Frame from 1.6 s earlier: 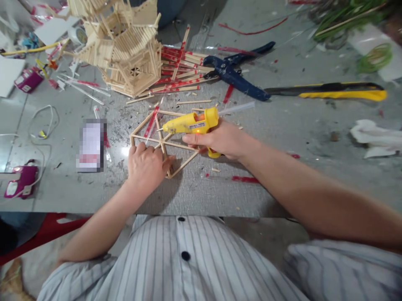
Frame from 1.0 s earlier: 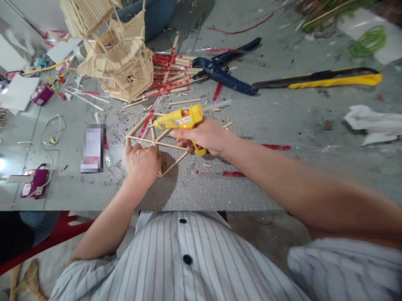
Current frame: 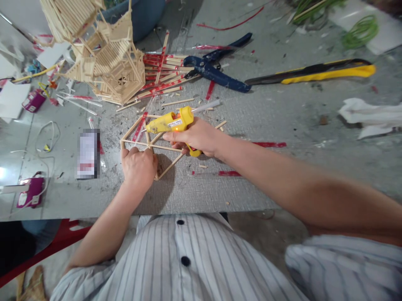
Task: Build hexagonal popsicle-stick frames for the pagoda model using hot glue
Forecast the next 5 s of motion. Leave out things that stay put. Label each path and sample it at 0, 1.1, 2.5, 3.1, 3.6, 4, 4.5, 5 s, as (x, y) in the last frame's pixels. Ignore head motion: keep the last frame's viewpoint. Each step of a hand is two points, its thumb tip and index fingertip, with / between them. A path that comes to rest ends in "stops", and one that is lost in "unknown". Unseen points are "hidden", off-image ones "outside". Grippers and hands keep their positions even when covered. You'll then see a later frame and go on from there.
yellow hot glue gun: (174, 122) (175, 122) (175, 123) (175, 123) (175, 123) (176, 123) (198, 106) (214, 101)
left hand: (151, 155)/(149, 161) (152, 160)/(149, 167) (152, 161)/(148, 169) (152, 159)/(148, 168) (153, 158)/(149, 168) (127, 169)/(130, 165) (128, 148)/(128, 143) (127, 137)/(130, 139)
right hand: (161, 139)/(164, 137) (162, 140)/(166, 137) (161, 140)/(169, 138) (161, 141)/(169, 138) (163, 140)/(169, 138) (166, 139)/(169, 138) (184, 123)/(186, 122) (198, 111)/(205, 114)

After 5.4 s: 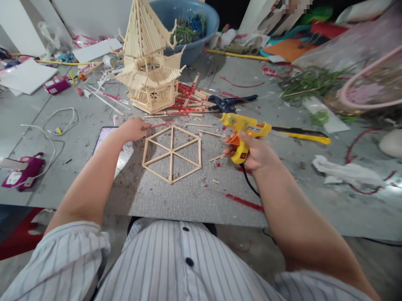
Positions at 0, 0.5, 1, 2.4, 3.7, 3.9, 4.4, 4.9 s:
yellow hot glue gun: (246, 127) (245, 128) (252, 123) (259, 138) (254, 139) stops
thin wooden stick: (155, 116) (155, 116) (155, 114) (190, 169) stops
left hand: (146, 129)/(149, 129) (148, 117)/(148, 120) (141, 119)/(146, 118) (182, 176)/(175, 175) (183, 177)/(177, 176) stops
right hand: (230, 134)/(233, 137) (231, 133)/(232, 137) (238, 130)/(240, 133) (236, 143)/(242, 143) (234, 144)/(238, 145) stops

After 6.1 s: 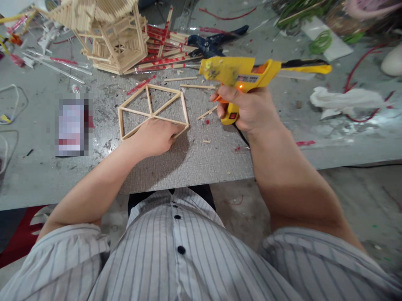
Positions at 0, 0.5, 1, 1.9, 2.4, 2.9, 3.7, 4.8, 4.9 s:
yellow hot glue gun: (240, 74) (239, 75) (241, 74) (240, 76) (266, 58) (276, 51) (287, 40) (271, 54) (270, 54)
thin wooden stick: (177, 135) (177, 135) (177, 134) (179, 134) (182, 131) (166, 107) (162, 80) stops
thin wooden stick: (209, 112) (209, 112) (209, 112) (209, 112) (209, 112) (209, 112) (221, 102) (185, 126) (185, 127)
left hand: (171, 137)/(175, 137) (170, 137)/(173, 139) (170, 137)/(174, 138) (175, 139)/(168, 142) (174, 135)/(169, 141) (165, 110)/(170, 116) (212, 105)/(206, 100) (179, 128)/(181, 127) (178, 128)/(180, 127)
right hand: (218, 88)/(220, 91) (215, 88)/(219, 93) (219, 87)/(221, 91) (217, 89)/(221, 91) (242, 72)/(242, 78) (253, 61)/(249, 72) (267, 49)/(257, 66) (249, 60)/(247, 74) (247, 63)/(247, 73)

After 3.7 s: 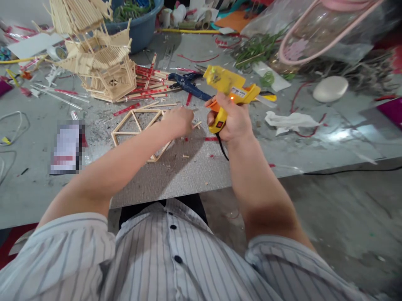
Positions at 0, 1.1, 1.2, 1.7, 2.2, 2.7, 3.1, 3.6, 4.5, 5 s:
yellow hot glue gun: (230, 87) (222, 95) (221, 95) (219, 96) (219, 95) (219, 96) (220, 97) (209, 144) (205, 147) (205, 146)
thin wooden stick: (195, 126) (167, 145) (167, 145) (164, 153) (165, 153) (165, 153) (163, 146) stops
left hand: (191, 127)/(187, 123) (164, 146)/(166, 145) (163, 146)/(166, 146) (159, 153)/(162, 155) (159, 153)/(162, 155) (159, 154)/(162, 155) (160, 147)/(163, 146) (160, 148)/(162, 147) stops
right hand: (217, 93)/(217, 101) (207, 99)/(211, 107) (206, 101)/(210, 106) (204, 102)/(208, 107) (204, 101)/(209, 107) (201, 101)/(209, 106) (199, 108)/(210, 108) (195, 152)/(208, 151) (194, 154)/(211, 154) (193, 155)/(210, 154)

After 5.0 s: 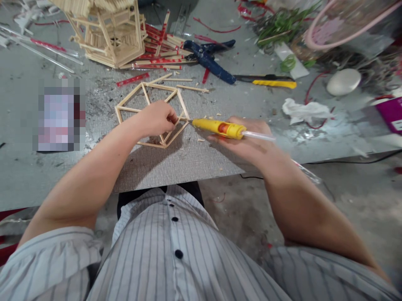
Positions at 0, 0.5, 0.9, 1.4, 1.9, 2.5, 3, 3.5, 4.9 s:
yellow hot glue gun: (221, 129) (225, 135) (208, 140) (207, 140) (210, 138) (207, 139) (208, 139) (208, 139) (228, 121)
right hand: (207, 138)/(226, 138) (205, 148)/(210, 143) (191, 156)/(196, 155) (191, 155)/(197, 154) (193, 154)/(195, 151) (191, 155)/(195, 151) (193, 153)/(197, 150) (193, 154)/(197, 150) (208, 133)/(213, 128)

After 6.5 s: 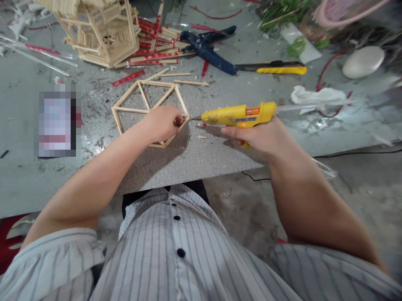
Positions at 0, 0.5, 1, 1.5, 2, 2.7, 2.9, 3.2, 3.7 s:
yellow hot glue gun: (242, 115) (246, 113) (255, 103) (260, 90) (261, 90) (261, 85) (261, 85) (261, 85) hidden
thin wooden stick: (177, 131) (176, 131) (177, 132) (181, 123) (182, 122) (183, 120) (183, 121) (183, 119) (174, 131)
left hand: (176, 131)/(177, 129) (176, 134)/(179, 127) (178, 131)/(178, 127) (176, 124)/(171, 129) (174, 123)/(170, 128) (173, 124)/(171, 125) (173, 124)/(171, 126) (174, 124)/(173, 125) (147, 109)/(145, 114)
right hand: (216, 131)/(223, 125) (218, 128)/(227, 125) (228, 117)/(236, 117) (240, 101)/(249, 105) (240, 102)/(252, 104) (247, 93)/(249, 92) stops

